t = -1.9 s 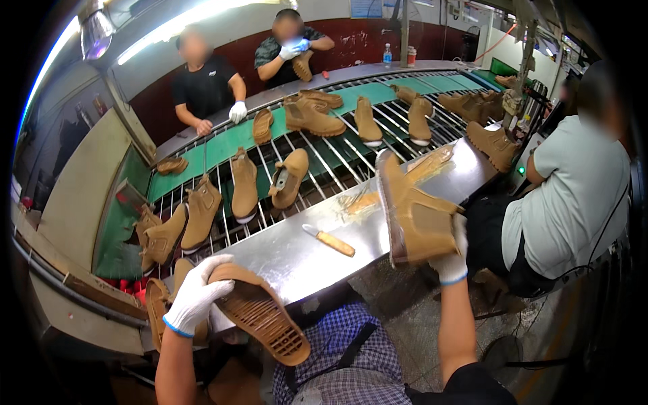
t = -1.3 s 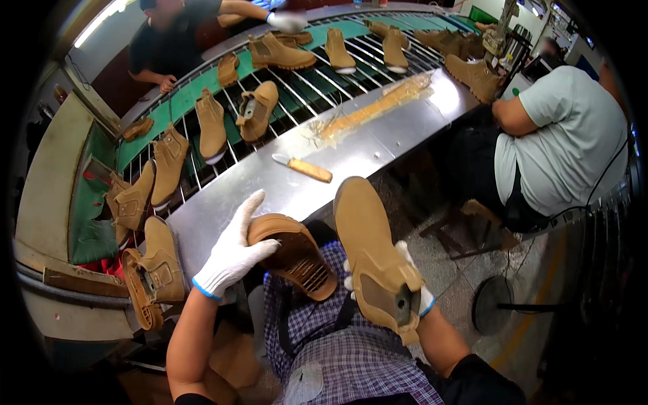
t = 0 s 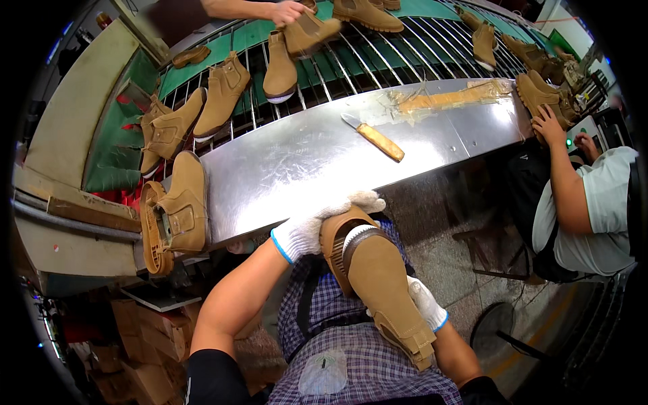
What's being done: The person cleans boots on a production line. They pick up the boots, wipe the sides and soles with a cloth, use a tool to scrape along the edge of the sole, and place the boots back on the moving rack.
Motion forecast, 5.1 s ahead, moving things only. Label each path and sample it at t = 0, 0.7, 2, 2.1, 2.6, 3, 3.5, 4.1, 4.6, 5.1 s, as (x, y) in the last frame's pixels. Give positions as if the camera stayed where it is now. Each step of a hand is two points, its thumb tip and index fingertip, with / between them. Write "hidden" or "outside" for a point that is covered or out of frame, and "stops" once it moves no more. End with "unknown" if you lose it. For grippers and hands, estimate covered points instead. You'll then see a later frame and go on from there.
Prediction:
tan suede boot upper: (387, 289) (379, 294) (382, 296) (384, 296) (374, 288) (313, 247) (314, 251) (303, 249) (305, 249) (304, 232)
tan rubber sole: (339, 248) (349, 243) (352, 245) (354, 247) (346, 240) (295, 191) (306, 189) (300, 188) (296, 184) (306, 184)
wooden-handled knife: (375, 139) (375, 139) (375, 139) (375, 139) (375, 139) (375, 139) (383, 131) (326, 210) (312, 192) (257, 279)
left hand: (345, 199)/(375, 197) (362, 204)/(387, 201) (374, 208)/(397, 208) (379, 209)/(401, 212) (339, 206)/(376, 205) (282, 168)/(304, 175) (291, 181)/(302, 175) (278, 177)/(297, 177) (281, 173)/(300, 173) (285, 175)/(302, 176)
right hand: (410, 280)/(377, 278) (404, 287)/(376, 284) (405, 286)/(380, 286) (406, 287)/(381, 287) (394, 280)/(374, 286) (335, 252)/(337, 257) (392, 142)/(393, 127) (318, 218)/(327, 221) (309, 206)/(333, 199) (273, 262)/(289, 249)

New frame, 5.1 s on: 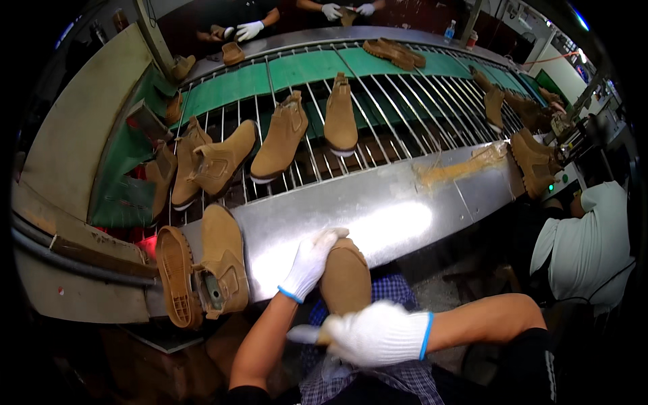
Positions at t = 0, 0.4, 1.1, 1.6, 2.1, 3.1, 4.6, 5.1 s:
tan suede boot upper: (346, 289) (345, 305) (337, 322) (336, 332) (344, 324) (287, 299) (330, 249) (357, 243)
tan rubber sole: (348, 246) (352, 256) (350, 289) (326, 274) (333, 270) (292, 253) (371, 216) (381, 227)
wooden-handled knife: (322, 336) (389, 263) (375, 233) (368, 231) stops
left hand: (331, 238)/(342, 237) (340, 242)/(342, 238) (313, 269)/(310, 252) (323, 278)/(317, 257) (310, 254)/(325, 247) (260, 316)/(259, 269) (329, 283)/(293, 241) (353, 264)/(330, 227)
right hand: (341, 322)/(349, 309) (387, 278)/(393, 261) (374, 242)/(380, 226) (333, 280)/(323, 263) (341, 288)/(334, 252) (389, 238)/(372, 226) (391, 246)/(352, 179) (406, 249)/(382, 198)

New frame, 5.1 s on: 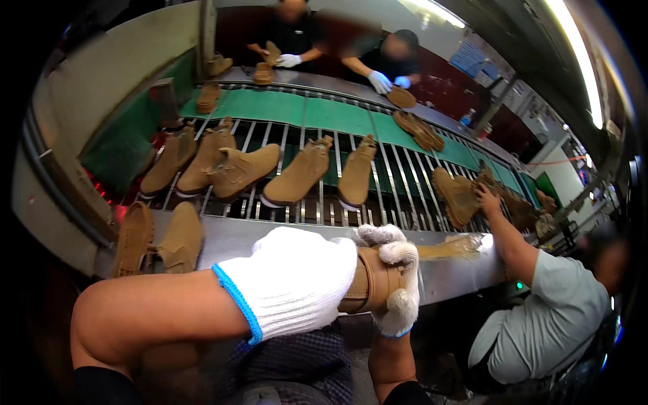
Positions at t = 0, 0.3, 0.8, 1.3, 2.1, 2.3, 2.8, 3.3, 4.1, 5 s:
tan suede boot upper: (352, 286) (360, 305) (334, 341) (301, 357) (300, 357) (301, 355) (296, 354) (294, 354) (285, 346) (283, 354)
tan rubber sole: (378, 278) (394, 304) (356, 308) (333, 358) (335, 351) (337, 348) (323, 354) (322, 355) (317, 345) (310, 349)
left hand: (339, 305)/(332, 264) (344, 334)/(356, 281) (316, 373)/(335, 337) outside outside outside outside/(300, 404) outside/(299, 403) (269, 403)/(285, 400) (297, 347)/(274, 330)
right hand: (397, 302)/(387, 254) (400, 324)/(405, 307) (355, 382)/(367, 369) (349, 396)/(360, 374) (323, 394)/(336, 372) (330, 387)/(338, 370) (326, 394)/(336, 388) (310, 390)/(328, 391) (299, 366)/(312, 362) (310, 344)/(314, 350)

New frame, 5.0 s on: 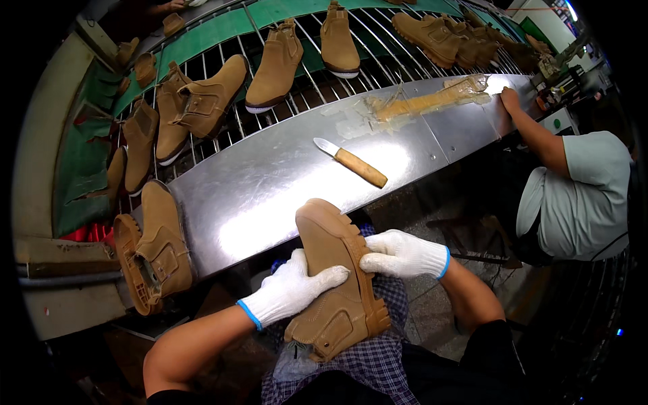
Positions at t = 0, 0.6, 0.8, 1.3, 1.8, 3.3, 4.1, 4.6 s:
tan suede boot upper: (334, 283) (335, 280) (328, 279) (330, 276) (329, 279) (262, 216) (264, 199) (271, 202)
tan rubber sole: (359, 263) (362, 251) (359, 262) (361, 266) (359, 272) (254, 180) stops
wooden-handled knife: (352, 163) (352, 163) (352, 163) (352, 163) (352, 163) (288, 217) (257, 220) (300, 160)
left hand: (345, 269)/(311, 258) (349, 288)/(310, 254) (343, 288)/(307, 252) (342, 277)/(307, 246) (340, 273)/(303, 242) (257, 218)/(208, 178) (262, 227)/(209, 198) (258, 231)/(218, 205)
right hand: (358, 258)/(363, 261) (354, 274)/(365, 240) (347, 301)/(365, 252) (341, 235)/(365, 244) (343, 265)/(371, 242) (290, 238)/(294, 213) (262, 230)/(272, 212) (299, 178)/(319, 163)

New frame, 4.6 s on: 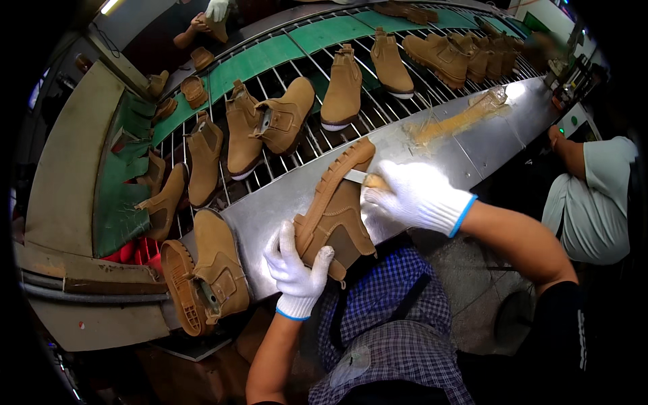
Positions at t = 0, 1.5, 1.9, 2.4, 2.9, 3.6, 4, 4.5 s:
tan suede boot upper: (341, 221) (332, 222) (329, 225) (313, 211) (339, 162) (403, 207) (407, 235) (397, 260)
tan rubber sole: (324, 197) (324, 175) (307, 198) (296, 181) (321, 115) (413, 169) (415, 208) (413, 233)
wooden-handled knife: (370, 180) (342, 199) (399, 181) (416, 166) stops
left hand: (328, 249)/(290, 224) (345, 235)/(300, 176) (309, 265)/(253, 244) (280, 241)/(241, 225) (345, 153)/(288, 132) (419, 248)/(408, 198) (426, 289)/(433, 269) (421, 325)/(436, 319)
right hand: (369, 197)/(384, 183) (347, 215)/(359, 201) (386, 202)/(383, 184) (349, 221)/(349, 176) (335, 76)/(318, 75) (449, 195)/(438, 155) (460, 248)/(461, 224) (437, 287)/(429, 261)

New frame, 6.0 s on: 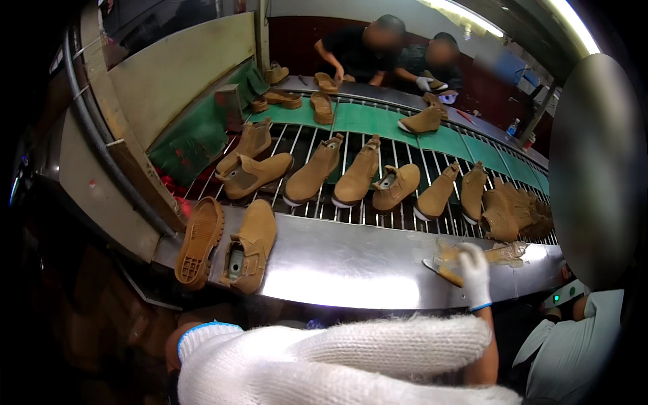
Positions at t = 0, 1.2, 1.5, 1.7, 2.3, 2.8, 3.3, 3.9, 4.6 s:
tan suede boot upper: (250, 246) (250, 239) (310, 280) (369, 328) (363, 354) (373, 389) (350, 385) stops
tan rubber sole: (199, 243) (211, 246) (211, 253) (218, 254) (254, 292) (374, 333) (350, 340) (368, 327) (375, 329)
left hand: outside (216, 283)/(192, 257) (212, 238)/(196, 216) (223, 219)/(209, 200) (252, 262)/(263, 232) (366, 345)/(384, 322) (364, 317)/(375, 326) (378, 309)/(388, 315) (383, 317)/(389, 324)
right hand: (462, 254)/(462, 245) (231, 228)/(234, 229) (319, 273)/(312, 279) (354, 366)/(354, 362) (382, 336)/(362, 335) (404, 382)/(373, 370) (369, 381)/(348, 379) (377, 379)/(354, 371) (372, 378)/(353, 373)

